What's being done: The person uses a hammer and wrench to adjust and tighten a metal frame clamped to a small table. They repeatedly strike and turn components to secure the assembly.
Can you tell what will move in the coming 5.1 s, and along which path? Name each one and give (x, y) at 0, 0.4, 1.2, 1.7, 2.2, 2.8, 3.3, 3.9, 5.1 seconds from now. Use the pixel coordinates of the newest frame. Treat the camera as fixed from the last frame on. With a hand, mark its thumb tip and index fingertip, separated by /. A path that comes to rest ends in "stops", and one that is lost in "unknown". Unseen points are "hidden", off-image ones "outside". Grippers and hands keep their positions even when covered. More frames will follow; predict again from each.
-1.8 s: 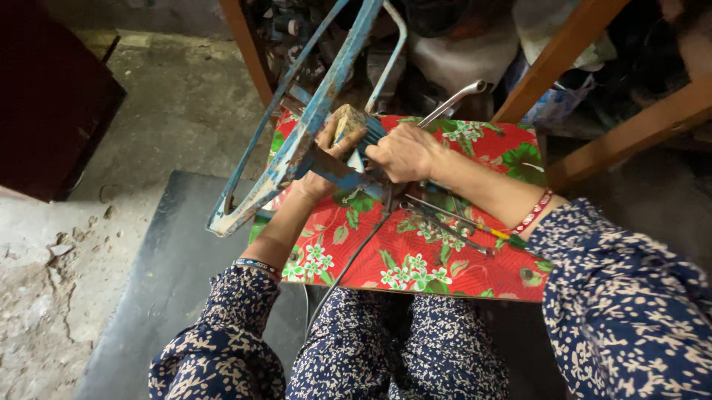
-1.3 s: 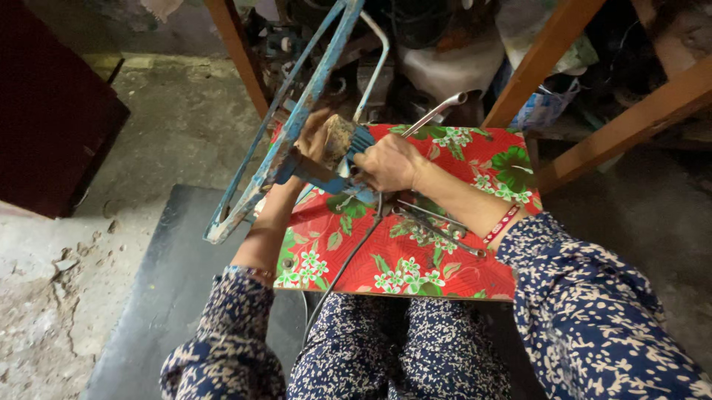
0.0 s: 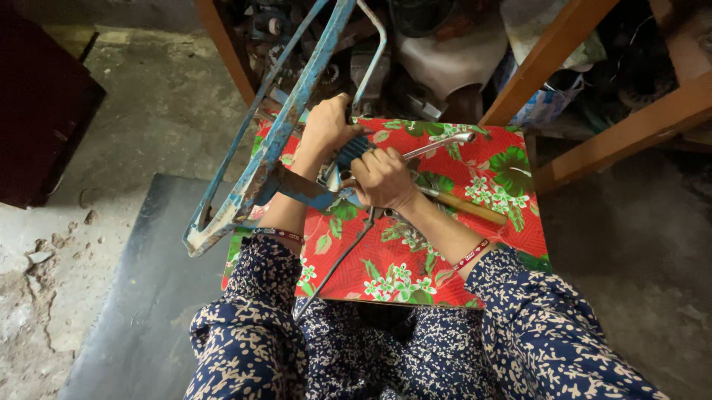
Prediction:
blue metal frame with finned motor: (280, 180) (288, 173) (290, 164) (282, 167) (282, 167) (280, 167) (284, 161) (289, 159) (292, 160)
long silver ring wrench: (411, 154) (408, 159) (411, 159) (409, 163) (408, 164) (407, 166) (410, 170) (409, 174) (394, 204)
left hand: (366, 130)/(348, 106) (363, 129)/(344, 110) (367, 120)/(351, 103) (364, 119)/(357, 104) stops
right hand: (343, 176)/(365, 174) (344, 174)/(363, 175) (375, 170)/(403, 162) (374, 171)/(403, 164) (372, 175)/(402, 166) (371, 178)/(402, 169) (370, 181)/(400, 172) (383, 178)/(397, 176) (379, 191)/(389, 200)

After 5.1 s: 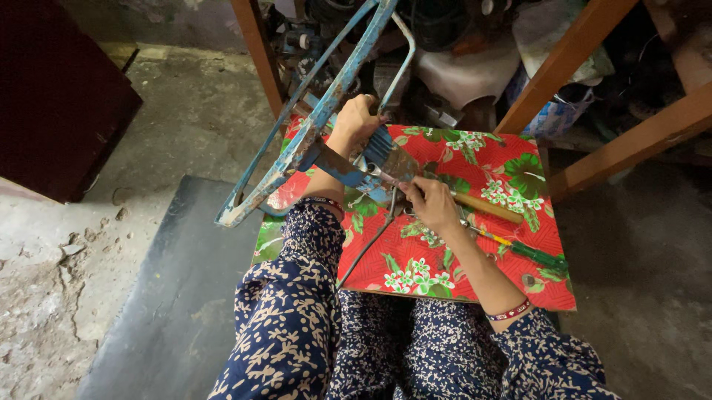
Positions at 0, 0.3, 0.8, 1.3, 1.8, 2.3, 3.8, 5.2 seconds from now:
long silver ring wrench: (418, 196) (411, 206) (429, 183) (424, 184) (420, 186) (419, 189) (423, 192) (428, 228)
left hand: (386, 117)/(377, 105) (385, 116)/(378, 107) (385, 116)/(378, 106) (384, 116)/(375, 108) (388, 118)/(378, 108) (400, 107)/(374, 111) (397, 95)/(376, 112) (393, 97)/(373, 111)
right hand: (404, 182)/(413, 192) (398, 188)/(408, 201) (405, 176)/(408, 184) (403, 177)/(414, 186) (395, 178)/(401, 184) (390, 179)/(406, 187) (388, 176)/(405, 187) (395, 212)/(420, 185)

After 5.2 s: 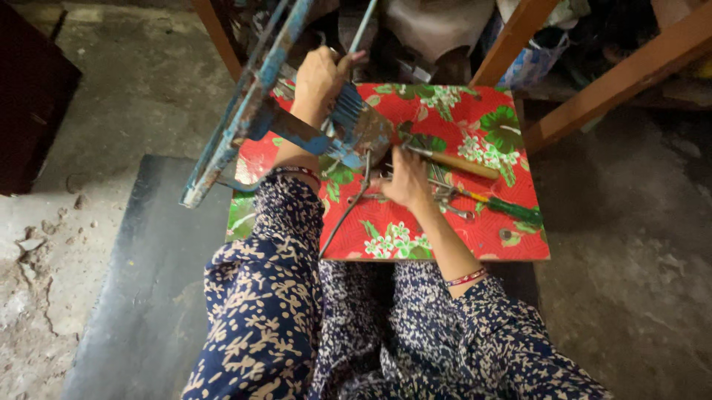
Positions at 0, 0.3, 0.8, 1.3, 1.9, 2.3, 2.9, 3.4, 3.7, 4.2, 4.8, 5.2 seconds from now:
blue metal frame with finned motor: (276, 119) (285, 123) (285, 126) (290, 132) (287, 126) (290, 131) (281, 124) (285, 129) (282, 125) (280, 124) (289, 127) (294, 127)
right hand: (372, 181)/(396, 150) (371, 173)/(390, 152) (401, 112)/(400, 100) (363, 126)/(374, 103) (360, 148)/(371, 117) (361, 139)/(382, 117) (353, 143)/(378, 104) (344, 140)/(375, 100) (355, 134)/(383, 110) (351, 145)/(380, 108) (377, 102)/(378, 97) (370, 107)/(376, 106)

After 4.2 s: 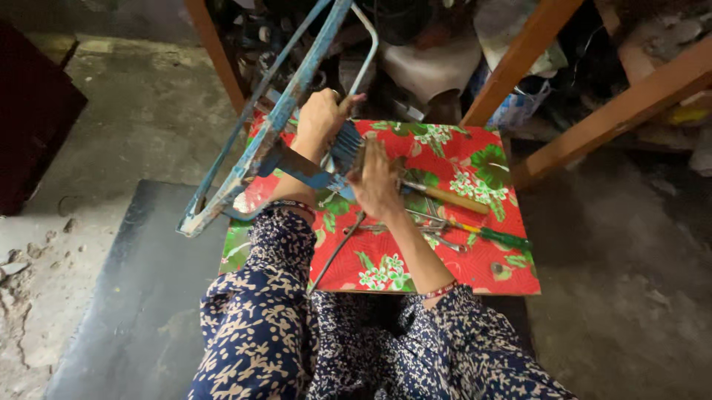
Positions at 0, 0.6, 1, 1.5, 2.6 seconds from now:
right hand: (349, 177)/(377, 143) (374, 138)/(375, 134) (368, 142)/(373, 142) (377, 133)/(377, 134) (379, 130)/(381, 129)

